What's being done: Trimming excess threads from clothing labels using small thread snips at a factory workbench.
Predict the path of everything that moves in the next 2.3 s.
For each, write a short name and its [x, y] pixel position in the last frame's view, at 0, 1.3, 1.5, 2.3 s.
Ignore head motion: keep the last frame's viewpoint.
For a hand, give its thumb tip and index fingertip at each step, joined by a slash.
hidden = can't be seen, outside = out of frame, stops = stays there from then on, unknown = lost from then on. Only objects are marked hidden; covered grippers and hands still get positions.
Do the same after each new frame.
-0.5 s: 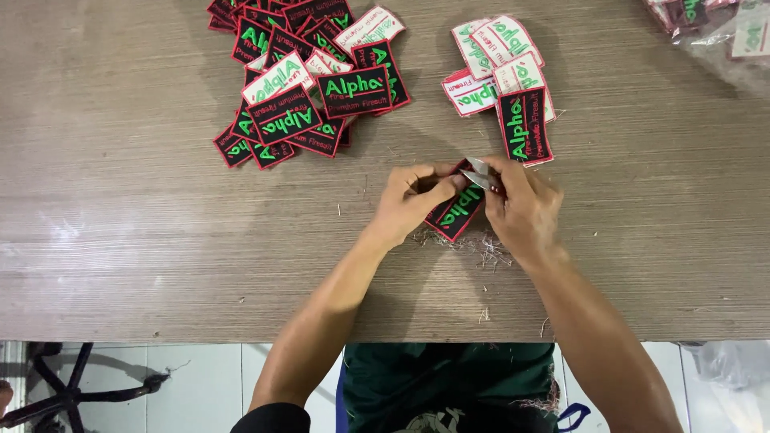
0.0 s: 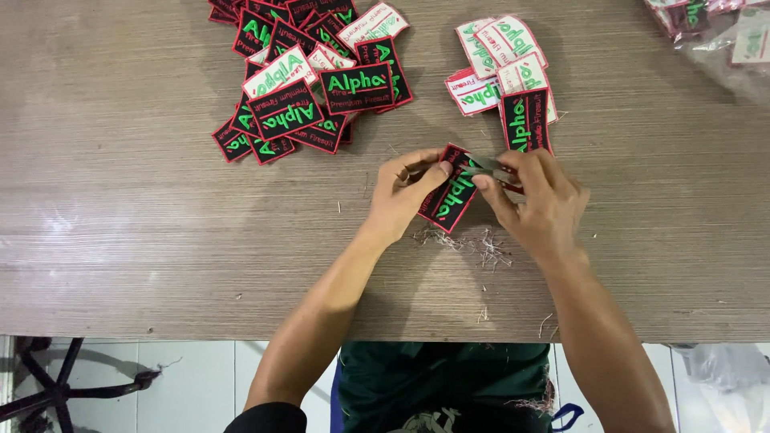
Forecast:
black Alpha label with red border: [452, 189] [454, 144] [434, 157] [429, 154]
metal thread snips: [498, 174] [519, 156] [501, 160] [491, 177]
left hand: [454, 166]/[454, 154] [469, 224]/[465, 191] [467, 165]/[457, 151] [447, 169]/[443, 170]
right hand: [482, 173]/[502, 164] [493, 152]/[490, 163] [477, 159]/[473, 164] [475, 175]/[499, 173]

